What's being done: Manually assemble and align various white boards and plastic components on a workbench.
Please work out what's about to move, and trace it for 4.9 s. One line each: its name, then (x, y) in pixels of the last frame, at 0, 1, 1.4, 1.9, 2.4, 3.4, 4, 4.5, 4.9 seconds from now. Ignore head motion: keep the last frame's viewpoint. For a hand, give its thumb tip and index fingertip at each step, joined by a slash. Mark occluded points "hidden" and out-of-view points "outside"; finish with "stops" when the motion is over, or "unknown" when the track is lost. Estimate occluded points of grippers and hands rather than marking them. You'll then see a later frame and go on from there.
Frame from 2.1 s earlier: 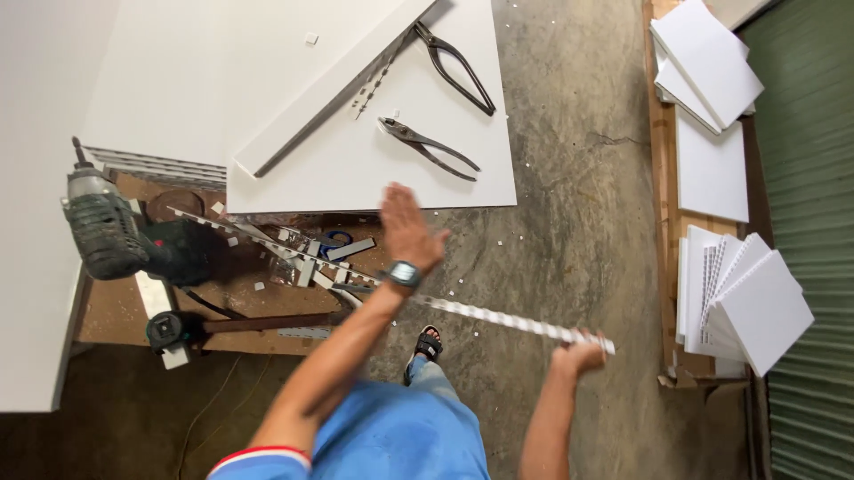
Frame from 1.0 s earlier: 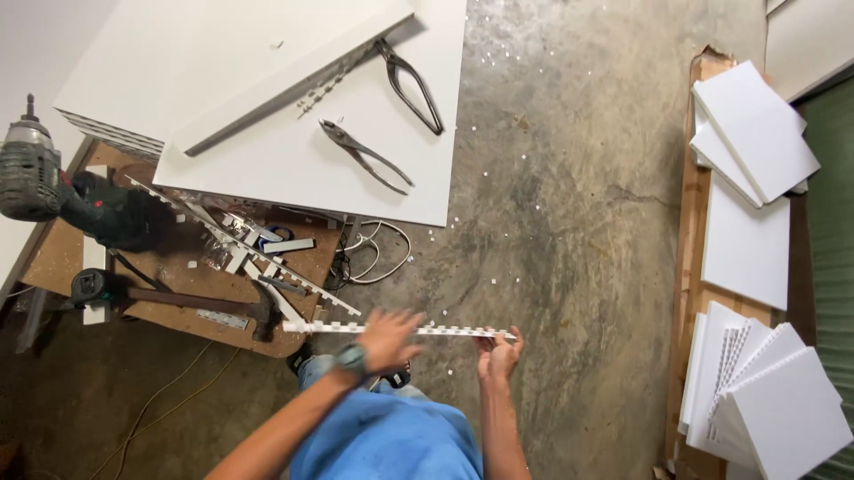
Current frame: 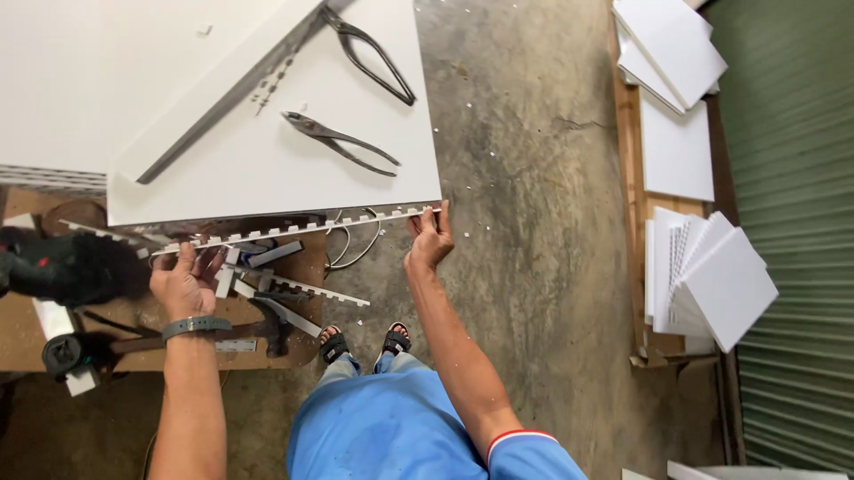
notched white plastic edge strip: (300, 229) (314, 216) (312, 218) (315, 218) (304, 266) (303, 416) (262, 429) outside outside
black-handled tin snips: (364, 53) (364, 53) (364, 53) (364, 53) (364, 53) (378, 70) (425, 243) (354, 341) (332, 349)
left hand: (185, 243)/(180, 242) (225, 226)/(185, 218) (227, 223)/(192, 222) (236, 220)/(186, 227) (202, 262)/(182, 245) (300, 312)/(292, 292) (287, 304)/(284, 274) (261, 324)/(259, 293) (252, 328)/(257, 302)
right hand: (428, 210)/(443, 198) (449, 205)/(463, 194) (447, 205)/(459, 195) (451, 205)/(462, 200) (446, 269)/(447, 255) (379, 99)/(389, 87) (450, 273)/(414, 259) (400, 362)/(341, 339) (390, 365)/(341, 302)

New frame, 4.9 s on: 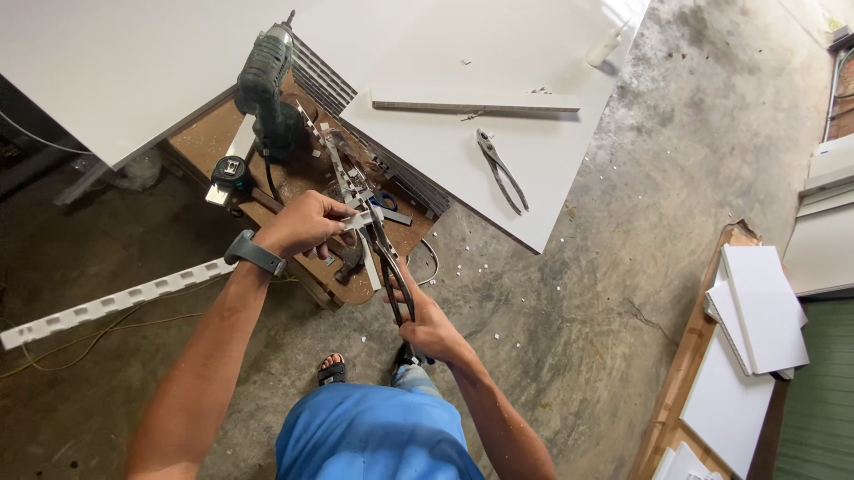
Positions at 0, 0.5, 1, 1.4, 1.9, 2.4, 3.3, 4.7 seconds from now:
notched white plastic edge strip: (190, 277) (196, 280) (215, 290) (203, 288) (192, 286) (185, 287) (180, 296) (302, 326)
black-handled tin snips: (392, 273) (386, 278) (383, 274) (374, 279) (359, 274) (360, 269) (358, 272) (392, 234)
left hand: (344, 226)/(357, 215) (341, 231)/(355, 222) (336, 231)/(352, 223) (328, 232)/(344, 224) (322, 220)/(327, 227) (321, 219)/(325, 226) (319, 223)/(320, 234) (340, 274)/(336, 232)
right hand: (410, 328)/(411, 255) (402, 333)/(383, 271) (400, 328)/(384, 258) (388, 325)/(374, 286) (378, 319)/(361, 283) (380, 325)/(362, 281) (381, 323)/(358, 285) (403, 267)/(389, 228)

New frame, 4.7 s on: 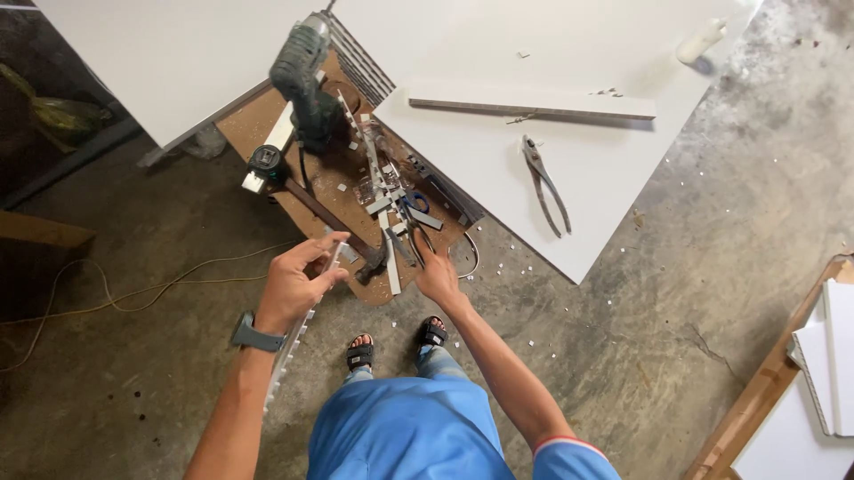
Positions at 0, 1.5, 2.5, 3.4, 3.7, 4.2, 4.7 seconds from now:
notched white plastic edge strip: (300, 324) (431, 222) (450, 205) (444, 196) stops
black-handled tin snips: (416, 237) (448, 183) stops
left hand: (348, 277)/(349, 234) (354, 158)/(350, 155) (385, 152)/(378, 139) (390, 149)/(380, 140) (397, 165)/(372, 134) (460, 218)/(466, 179) (464, 214)/(463, 181)
right hand: (427, 270)/(418, 228) (529, 287)/(531, 285) (547, 282)/(560, 281) (544, 277)/(563, 281) (542, 275)/(561, 281) (541, 277)/(559, 281) (488, 244)/(515, 235)

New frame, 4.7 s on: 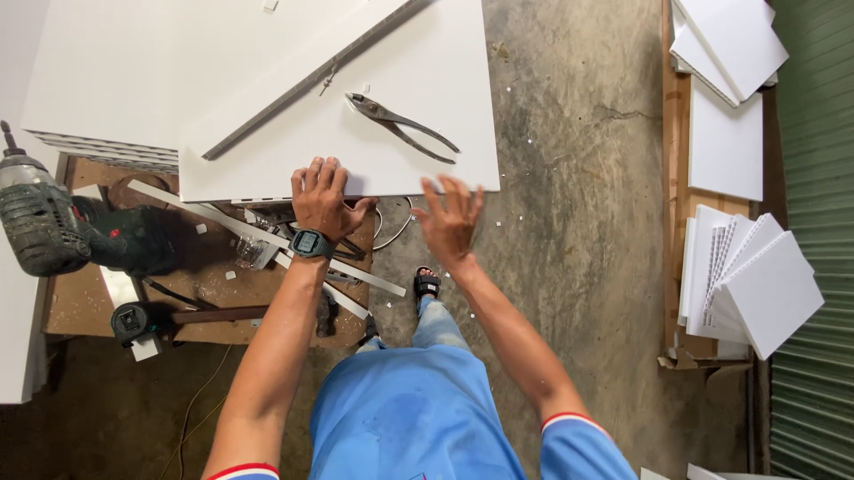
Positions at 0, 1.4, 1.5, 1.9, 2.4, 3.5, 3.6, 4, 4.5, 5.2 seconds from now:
notched white plastic edge strip: (342, 199) (338, 207) (339, 207) (360, 210) (381, 206) (412, 223) (413, 224) (431, 243) (420, 244) (377, 215)
small white glue bottle: hidden hidden hidden hidden hidden outside outside outside outside (471, 60)
left hand: (370, 196)/(342, 170) (352, 204)/(303, 180) (351, 203)/(303, 178) (356, 214)/(312, 188) (389, 208)/(356, 212) (434, 211)/(396, 221) (435, 214)/(397, 223) (447, 232)/(410, 238) (438, 234)/(403, 244) (331, 210)/(267, 229)
right hand: (412, 205)/(428, 179) (418, 204)/(441, 185) (447, 204)/(473, 181) (473, 206)/(494, 176) (485, 202)/(501, 176) (544, 195)/(521, 178) (550, 165)/(530, 162) outside outside (437, 95)/(442, 49)

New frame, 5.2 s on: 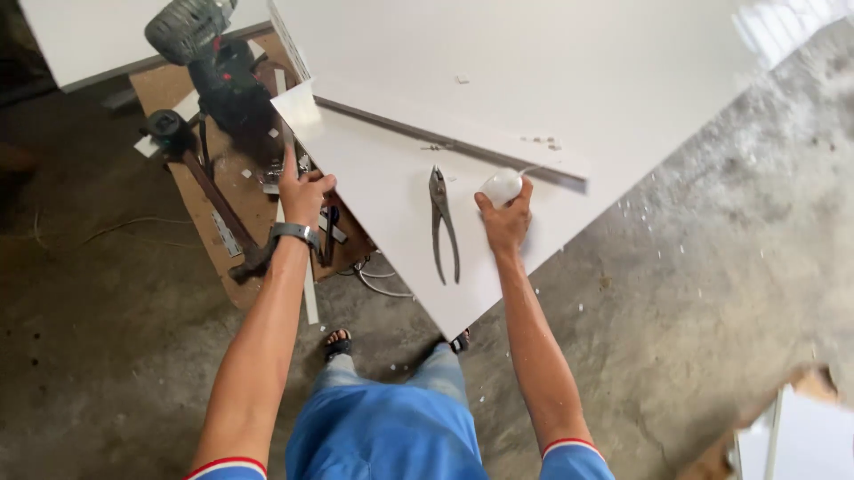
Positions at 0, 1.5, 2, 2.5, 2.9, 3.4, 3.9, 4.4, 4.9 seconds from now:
notched white plastic edge strip: (355, 219) (347, 166) (346, 163) (344, 165) (347, 167) (353, 173) (349, 183) (359, 196) (356, 179)
small white glue bottle: (502, 187) (483, 140) (483, 140) (483, 140) (483, 140) (483, 140) (483, 140) (493, 148) (369, 163)
left hand: (330, 177)/(283, 140) (311, 118)/(296, 96) (308, 111)/(297, 92) (307, 113)/(297, 92) (307, 113)/(298, 95) (310, 110)/(301, 96) (309, 119)/(301, 106) (310, 127)/(302, 114) (321, 131)/(306, 114)
right hand: (477, 196)/(515, 176) (436, 284)/(444, 289) (435, 283)/(443, 288) (434, 285)/(442, 290) (437, 285)/(443, 289) (444, 306)/(455, 306) (470, 205)/(526, 196) (473, 152)/(504, 146) (365, 184)/(383, 158)

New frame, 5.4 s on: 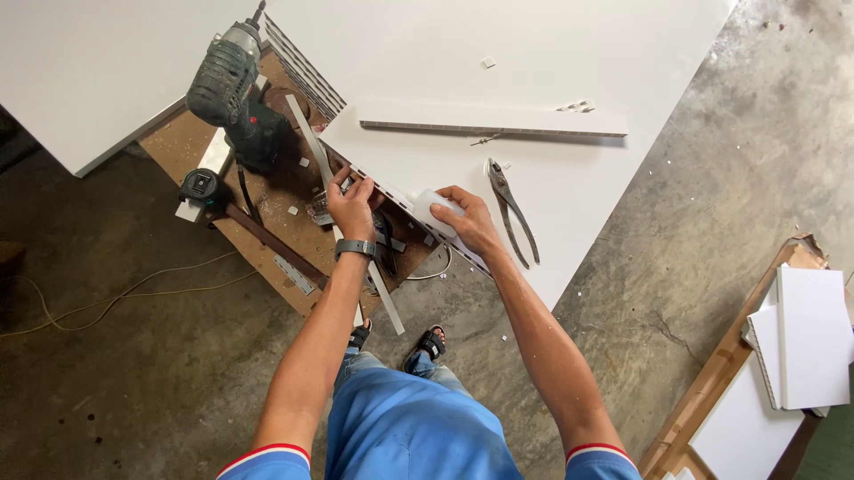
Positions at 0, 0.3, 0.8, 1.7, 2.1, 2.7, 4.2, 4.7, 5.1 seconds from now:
small white glue bottle: (436, 211) (431, 209) (428, 208) (428, 209) (428, 210) (429, 211) (439, 220) (440, 221) (451, 229)
left hand: (368, 179)/(350, 168) (372, 182)/(357, 172) (405, 204)/(403, 207) (411, 211)/(411, 209) stops
right hand: (432, 208)/(434, 199) (430, 203)/(430, 197) (427, 200)/(427, 196) (426, 201)/(427, 197) (426, 201)/(428, 197) (427, 202)/(429, 198) (437, 212)/(438, 208) (439, 214)/(440, 209) (450, 223)/(451, 216)

